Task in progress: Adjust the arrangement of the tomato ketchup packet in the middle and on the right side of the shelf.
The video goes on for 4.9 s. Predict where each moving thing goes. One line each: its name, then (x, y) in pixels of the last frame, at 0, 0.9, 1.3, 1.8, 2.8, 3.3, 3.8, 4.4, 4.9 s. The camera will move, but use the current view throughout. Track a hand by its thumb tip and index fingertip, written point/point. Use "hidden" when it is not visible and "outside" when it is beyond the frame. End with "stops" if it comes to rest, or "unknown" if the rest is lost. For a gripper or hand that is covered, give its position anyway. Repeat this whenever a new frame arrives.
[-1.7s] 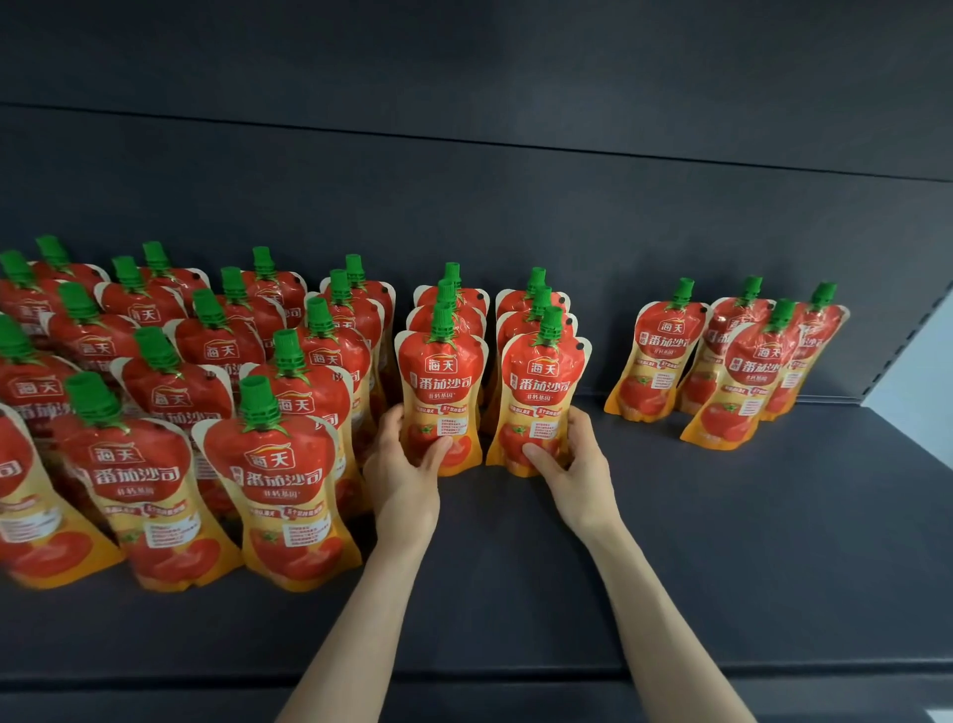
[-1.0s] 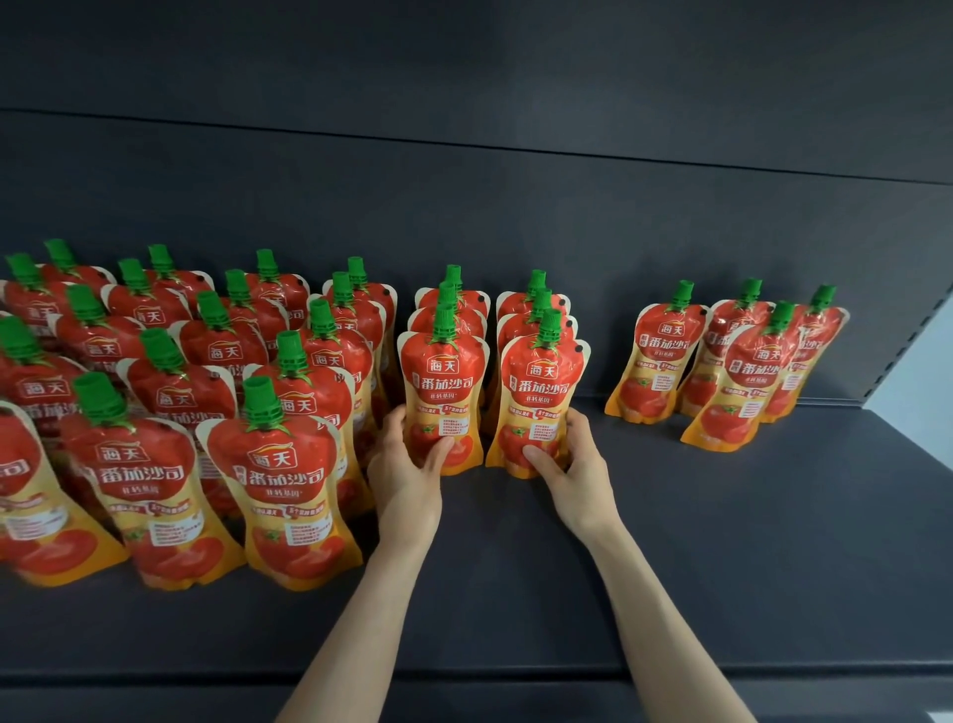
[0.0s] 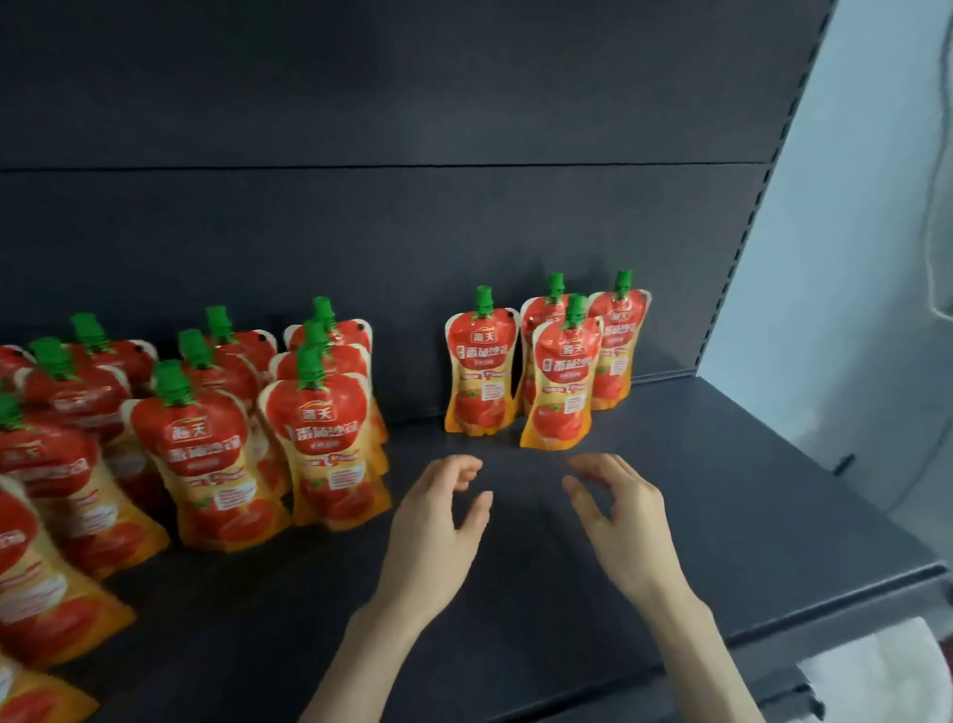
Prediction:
red ketchup pouch with green cap: (563, 379) (564, 377) (546, 416) (258, 593) (189, 552) (176, 546) (170, 545) (162, 549) (123, 528)
red ketchup pouch with green cap: (616, 343) (616, 341) (640, 371) (405, 547) (301, 533) (297, 534) (289, 532) (286, 539) (283, 493)
left hand: (489, 491)/(484, 458) (591, 391)/(553, 370) (570, 431)/(536, 407) (291, 607)/(277, 543) (227, 592)/(175, 546) (214, 582)/(157, 547) (204, 587)/(151, 550) (194, 589)/(147, 549) (222, 655)/(182, 602)
right hand: (568, 478)/(562, 466) (613, 368)/(621, 357) (626, 394)/(619, 390) (404, 562)/(416, 541) (324, 567)/(358, 517) (324, 568)/(360, 513) (325, 574)/(353, 517) (332, 578)/(357, 521) (380, 598)/(398, 539)

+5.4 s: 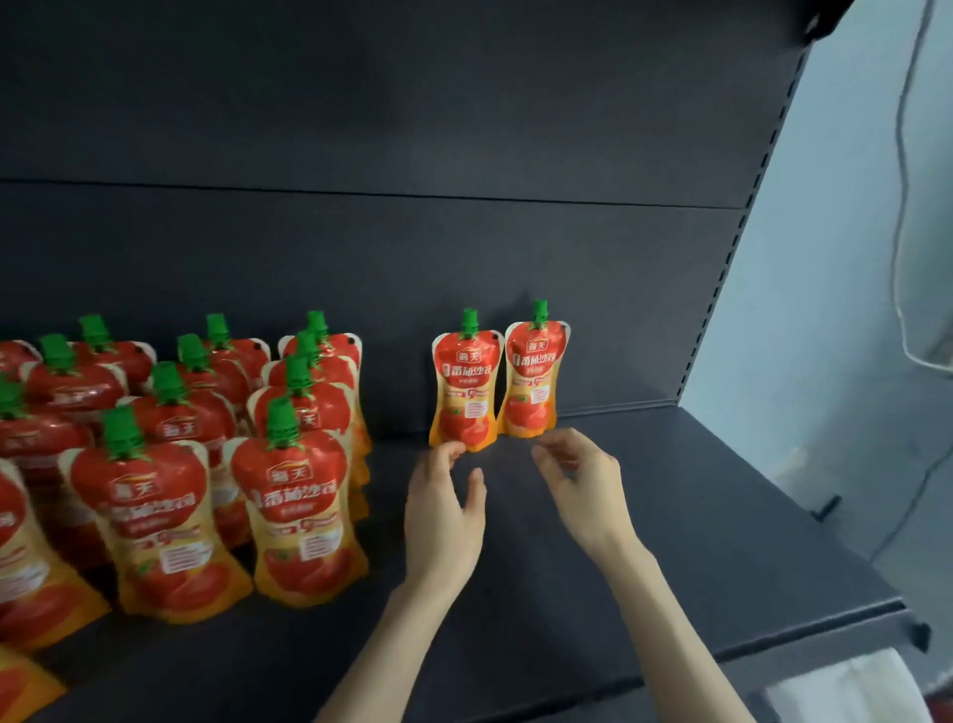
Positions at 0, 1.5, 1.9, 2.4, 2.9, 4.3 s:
red ketchup pouch with green cap: (466, 386) (267, 667) (99, 655) (132, 607) (129, 603) (143, 598)
red ketchup pouch with green cap: (533, 376) (403, 616) (282, 615) (289, 579) stops
left hand: (478, 465)/(464, 439) (280, 705)/(278, 648) (112, 686)/(111, 636) (145, 688)/(97, 625) (131, 681)/(98, 623) (140, 685)/(101, 617)
right hand: (537, 447)/(530, 442) (400, 640)/(387, 605) (275, 642)/(288, 612) (272, 661)/(307, 600) (275, 653)/(322, 585) (278, 657)/(332, 583)

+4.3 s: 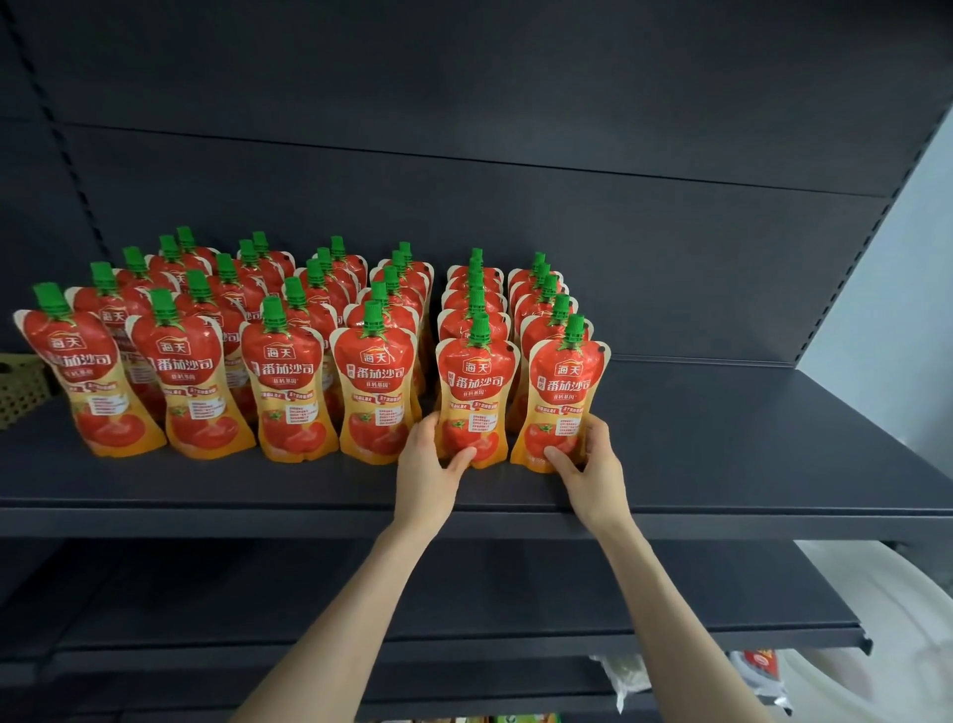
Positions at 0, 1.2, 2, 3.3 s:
left hand: (477, 441)/(445, 409) (386, 419)/(348, 397) (384, 427)/(346, 402) (478, 425)/(442, 393)
right hand: (547, 444)/(571, 414) (462, 432)/(508, 399) (461, 432)/(511, 401) (533, 423)/(577, 397)

